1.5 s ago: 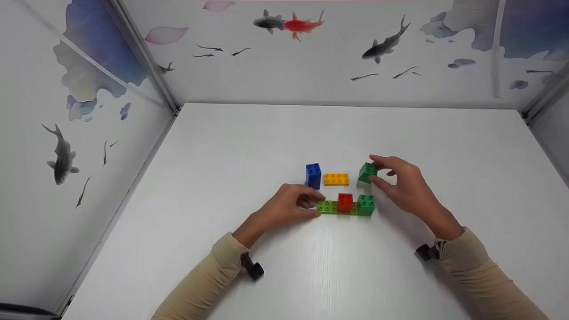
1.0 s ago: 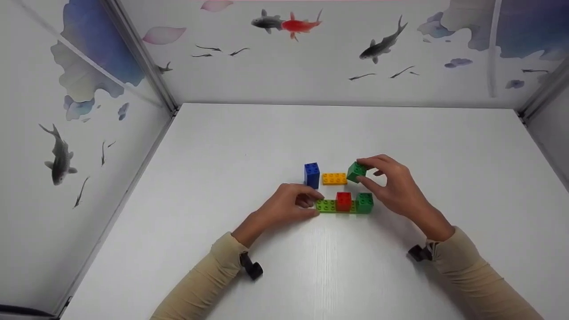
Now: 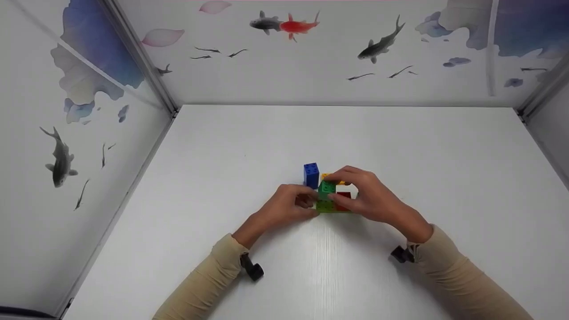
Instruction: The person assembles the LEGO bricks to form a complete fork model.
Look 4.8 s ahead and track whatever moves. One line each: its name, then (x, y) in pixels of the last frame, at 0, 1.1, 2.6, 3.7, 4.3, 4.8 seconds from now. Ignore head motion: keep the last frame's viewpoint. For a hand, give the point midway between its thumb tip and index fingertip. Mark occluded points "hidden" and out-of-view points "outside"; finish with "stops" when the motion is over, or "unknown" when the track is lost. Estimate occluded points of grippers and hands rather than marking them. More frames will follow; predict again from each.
green square brick: (326, 190) (322, 201) stops
right hand: (331, 191) (324, 202) stops

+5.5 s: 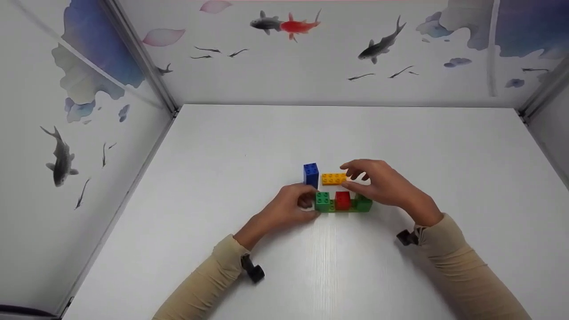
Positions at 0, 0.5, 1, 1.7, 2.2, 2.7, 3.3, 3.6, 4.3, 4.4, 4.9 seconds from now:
green square brick: (323, 201) (320, 200) (320, 200) (321, 194) (322, 189) (321, 188) (329, 193) (328, 195) (326, 194) (327, 195) (328, 199)
flat yellow brick: (333, 179) (333, 179) (333, 178) (346, 183) (348, 205) (344, 206) (346, 210) stops
left hand: (323, 207) (321, 207) (322, 207) (323, 202) (324, 198) (324, 195) (330, 199) (327, 200) (326, 199) (326, 200) (327, 205)
right hand: (345, 181) (353, 178) (345, 181) (364, 184) (365, 206) (361, 205) (374, 208) stops

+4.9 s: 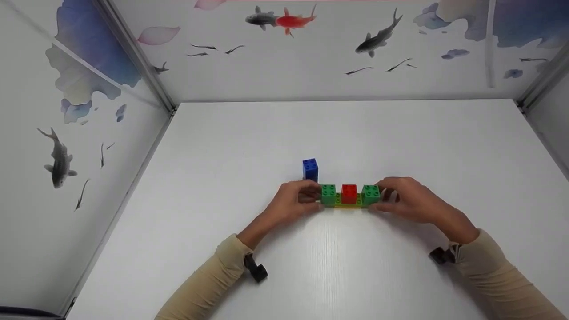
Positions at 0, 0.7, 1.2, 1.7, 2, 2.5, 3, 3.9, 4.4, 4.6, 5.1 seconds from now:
green square brick: (328, 194) (328, 194) (328, 195) (328, 195) (328, 195) (328, 191) (331, 186) (337, 162) (334, 150) (330, 151) (325, 155)
long lime plate with red and green bricks attached: (349, 198) (349, 199) (349, 198) (349, 199) (349, 199) (348, 197) (352, 191) (358, 171) (357, 160) (353, 159) (348, 161)
flat yellow brick: (348, 206) (347, 207) (348, 207) (348, 207) (348, 207) (348, 206) (351, 200) (355, 180) (353, 169) (351, 168) (347, 170)
tall blue brick: (310, 170) (310, 170) (310, 170) (310, 170) (310, 170) (310, 170) (310, 170) (310, 172) (327, 177) (336, 180) (343, 180)
left hand: (327, 200) (328, 201) (327, 202) (327, 202) (327, 202) (328, 199) (327, 193) (313, 168) (330, 172) (338, 173) (342, 170)
right hand: (376, 203) (375, 204) (376, 205) (376, 206) (376, 205) (375, 204) (379, 197) (383, 181) (383, 169) (379, 165) (375, 165)

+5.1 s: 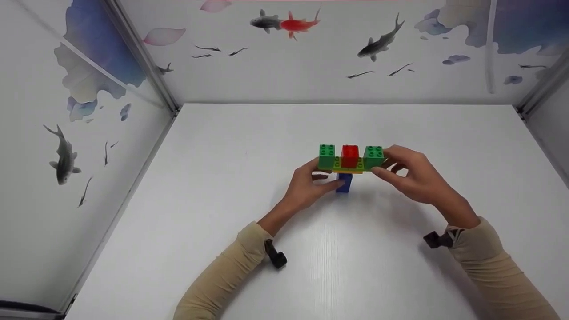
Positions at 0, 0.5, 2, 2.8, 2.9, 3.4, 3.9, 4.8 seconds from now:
left hand: (343, 172) (330, 162) (326, 164) (326, 168) (326, 168) (325, 169) (325, 170) (326, 164)

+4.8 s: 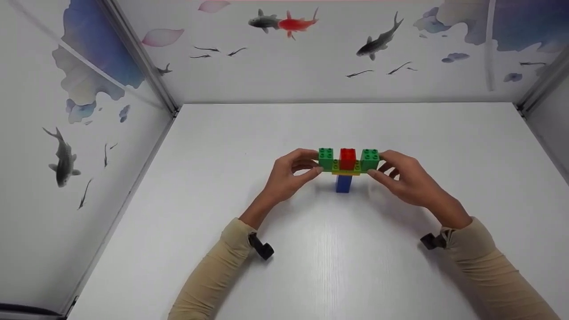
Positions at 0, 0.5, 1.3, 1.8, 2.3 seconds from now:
tall blue brick: (343, 183) (347, 186) (346, 191) (344, 193) (342, 195)

